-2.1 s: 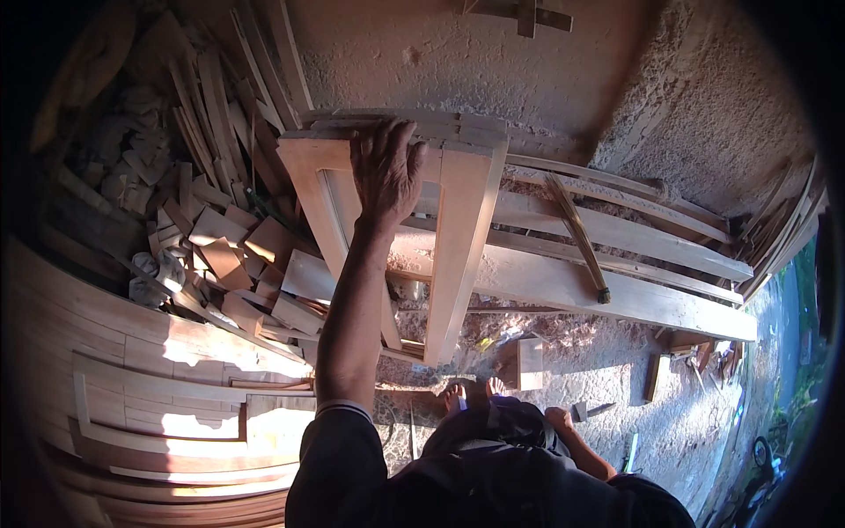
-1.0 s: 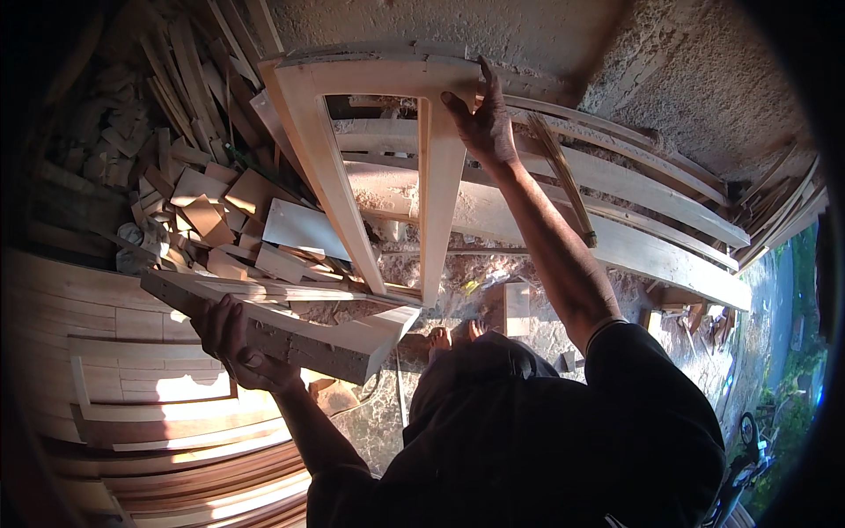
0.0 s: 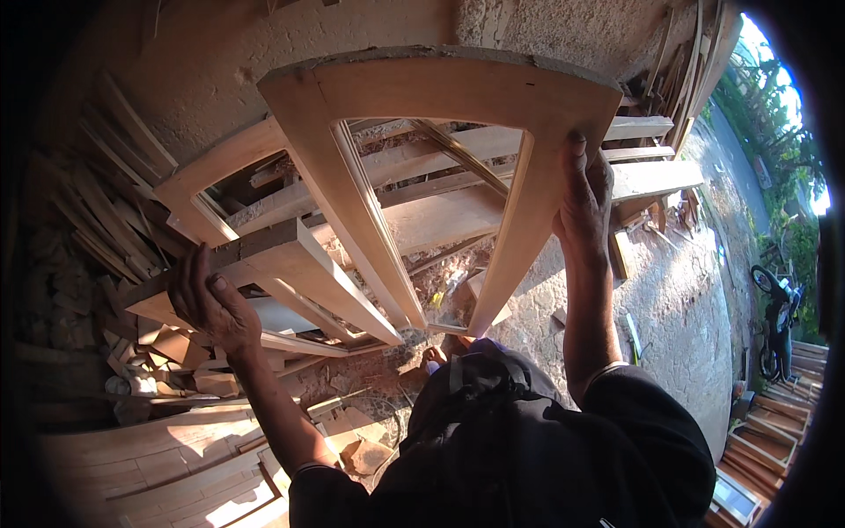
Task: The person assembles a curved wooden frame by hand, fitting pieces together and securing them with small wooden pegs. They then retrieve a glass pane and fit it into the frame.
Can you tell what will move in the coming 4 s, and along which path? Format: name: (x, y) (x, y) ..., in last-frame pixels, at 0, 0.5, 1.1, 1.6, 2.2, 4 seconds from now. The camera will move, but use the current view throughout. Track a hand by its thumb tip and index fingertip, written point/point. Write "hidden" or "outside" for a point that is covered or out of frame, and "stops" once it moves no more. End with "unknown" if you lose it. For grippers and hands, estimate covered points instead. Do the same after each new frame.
wooden window frame: (264, 290) (299, 239) (327, 264) stops
wooden window frame: (442, 185) (606, 217) (639, 248) (664, 288) (650, 282) (581, 272)
left hand: (212, 278)/(202, 244) (236, 164)/(223, 151) (514, 243)/(524, 243) (616, 305)/(594, 299) (675, 273)/(650, 271) (529, 282)/(518, 276)
right hand: (579, 135)/(550, 121) (682, 220)/(662, 200) (716, 269)/(700, 244) (705, 279)/(711, 241) (568, 334)/(562, 310) (616, 249)/(601, 251)

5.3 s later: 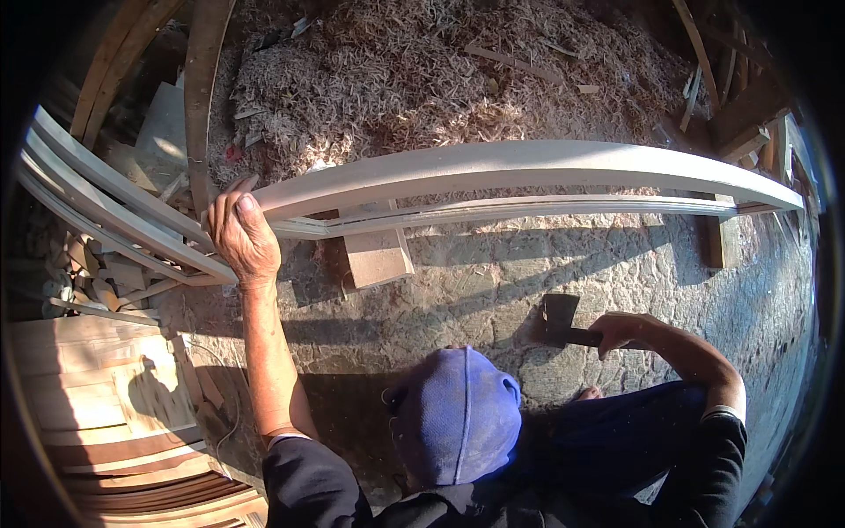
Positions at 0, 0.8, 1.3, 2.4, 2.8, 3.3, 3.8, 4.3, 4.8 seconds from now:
wooden window frame: (502, 185) (511, 166) (526, 164) (443, 154) (475, 137) (475, 149) (504, 168) (535, 159) (535, 159)
hatchet with wooden handle: (576, 330) (564, 322) stops
long thin wooden strip: hidden hidden hidden (254, 398) (254, 398) (235, 373) (347, 65) outside (512, 5)
left hand: (243, 194)/(252, 185) (193, 204)/(218, 184) (192, 196)/(206, 181) (222, 192)/(245, 180) (274, 407)/(262, 412) (263, 398)/(263, 397) (337, 234)/(329, 223) (409, 145)/(417, 143) (417, 122)/(420, 141)
right hand: (604, 358)/(591, 338) (595, 350)/(592, 331) (582, 342)/(585, 321) (552, 129)/(538, 92) (585, 104)/(575, 70) (538, 112)/(522, 72) (395, 177)/(391, 140) (422, 85)/(412, 111) (433, 86)/(425, 87)

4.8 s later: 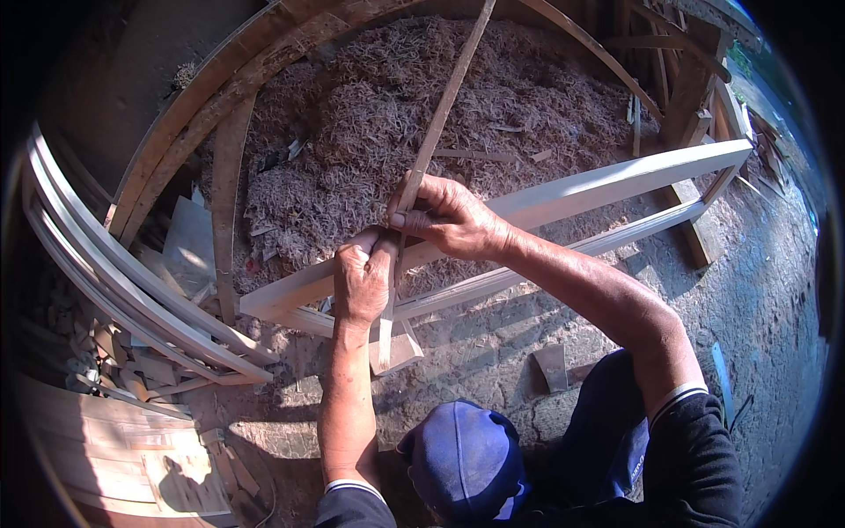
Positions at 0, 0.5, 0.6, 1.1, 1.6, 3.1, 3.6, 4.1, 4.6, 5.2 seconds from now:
wooden window frame: (502, 238) (502, 238) (502, 238) (484, 253) (459, 254) (439, 264) (435, 264) (496, 242) (504, 239) (511, 256)
long thin wooden strip: (430, 139) (448, 258) (484, 396) (533, 387) stops
short thin wooden stick: hidden (372, 283) (391, 282) (393, 332) (323, 311) (330, 315) (335, 315) hidden hidden hidden
left hand: (392, 238)/(398, 251) (351, 225)/(364, 228) (354, 230)/(361, 228) (318, 250)/(318, 263) (304, 242)/(305, 265) (313, 241)/(314, 264) (319, 243)/(317, 257) (305, 245)/(308, 257) (313, 247)/(315, 262) (374, 254)/(362, 259)
right hand: (393, 214)/(389, 214) (503, 334)/(495, 333) (547, 369)/(531, 357) (405, 336)/(390, 327) (338, 321)/(320, 304) (350, 315)/(340, 306) (350, 320)/(347, 315) (432, 304)/(434, 299) (625, 219)/(617, 209) (502, 179)/(497, 168)

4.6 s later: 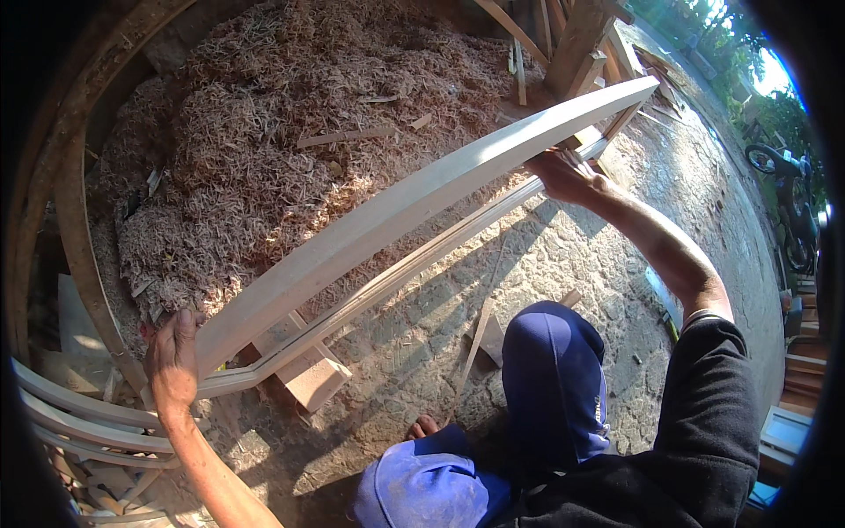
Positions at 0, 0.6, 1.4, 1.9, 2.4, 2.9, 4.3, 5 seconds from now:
wooden window frame: (403, 224) (414, 227) (507, 179) (556, 161) (516, 171) (565, 137) (602, 122) (613, 122)
short flat wooden slat: (343, 136) (343, 140) (576, 190) (578, 267) (525, 248) stops
long flat wooden slat: hidden hidden hidden hidden hidden hidden (658, 140) (708, 177)
left hand: (188, 304)/(199, 318) (258, 296)/(247, 300) (278, 247)/(263, 253) (473, 145)/(426, 148) (481, 138)/(441, 138) (458, 155)/(420, 149) (572, 139)/(561, 110) (600, 124)/(601, 81)
right hand: (529, 170)/(518, 162) (381, 157)/(373, 146) (577, 220)/(576, 211) (584, 289)/(581, 282) (552, 248)/(547, 236) (635, 192)/(631, 190) (646, 137)/(643, 132) (710, 190)/(712, 181)

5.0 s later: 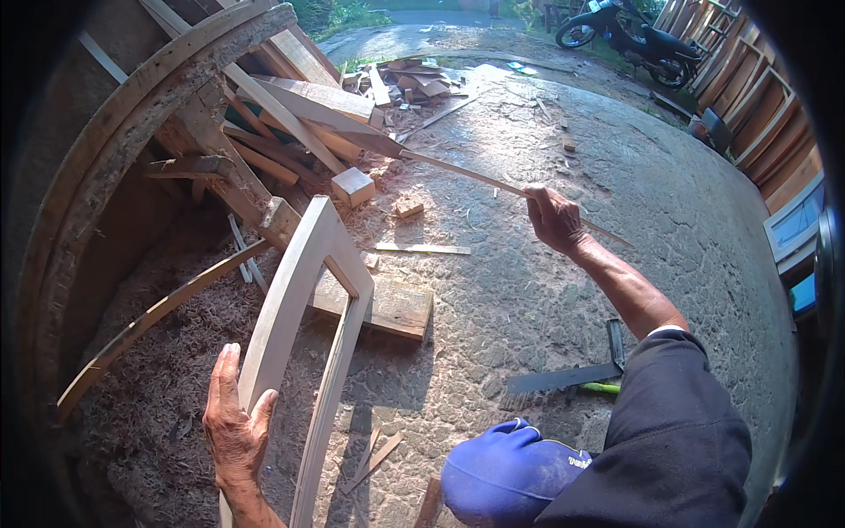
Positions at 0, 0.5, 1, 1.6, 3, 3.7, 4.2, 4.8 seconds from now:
wooden window frame: (297, 363) (291, 404) (307, 385) (285, 431) outside outside outside (287, 444)
long flat wooden slat: (515, 191) (398, 335) (421, 339) (334, 419) outside outside outside (358, 309)
left hand: (280, 400)/(238, 353) (310, 426)/(285, 401) (285, 409)/(285, 418) (264, 411)/(287, 419) outside outside outside outside
right hand: (530, 206)/(524, 192) (417, 325)/(415, 318) (361, 363)/(375, 354) (399, 419)/(407, 395) outside outside outside (386, 293)/(355, 298)

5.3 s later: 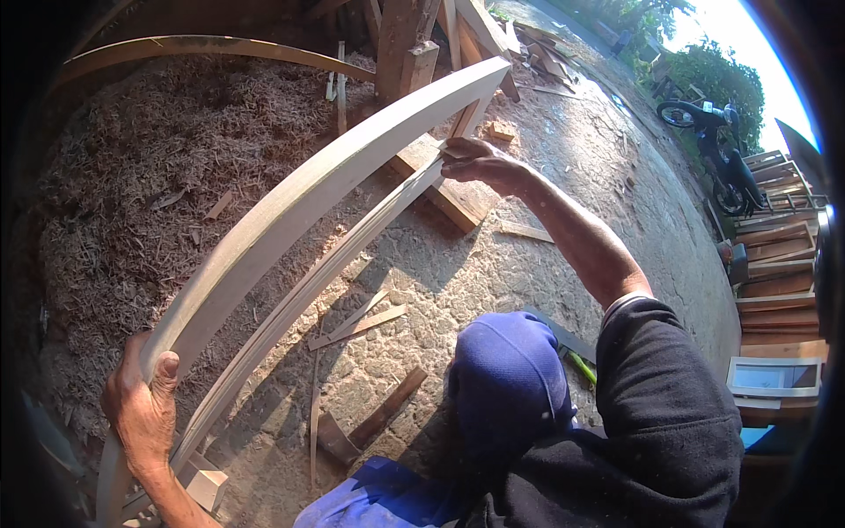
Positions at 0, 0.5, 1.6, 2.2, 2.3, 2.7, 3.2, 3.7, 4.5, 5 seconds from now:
wooden window frame: (284, 257) (279, 263) (334, 216) (313, 216) (314, 215) (305, 235) (288, 240) (261, 279) (248, 288) (284, 245)
long flat wooden slat: (452, 154) (442, 151) hidden (373, 192) (339, 227) (335, 208) (437, 148) (320, 246) (290, 264) (270, 288)
left hand: (175, 355)/(155, 341) (174, 355)/(153, 343) (178, 367)/(154, 358) (175, 351)/(151, 350) (175, 350)/(151, 348) (172, 354)/(146, 348) (176, 357)/(149, 348) (177, 350)/(154, 344) (177, 344)/(155, 343) (173, 348)/(148, 340)
right hand: (442, 168)/(443, 149) (440, 157)/(447, 159) (417, 164)/(425, 165) (368, 204)/(379, 198) (343, 229)/(354, 222) (319, 218)/(326, 232) (424, 153)/(436, 168) (324, 250)/(336, 244) (266, 273)/(282, 298) (248, 302)/(264, 322)

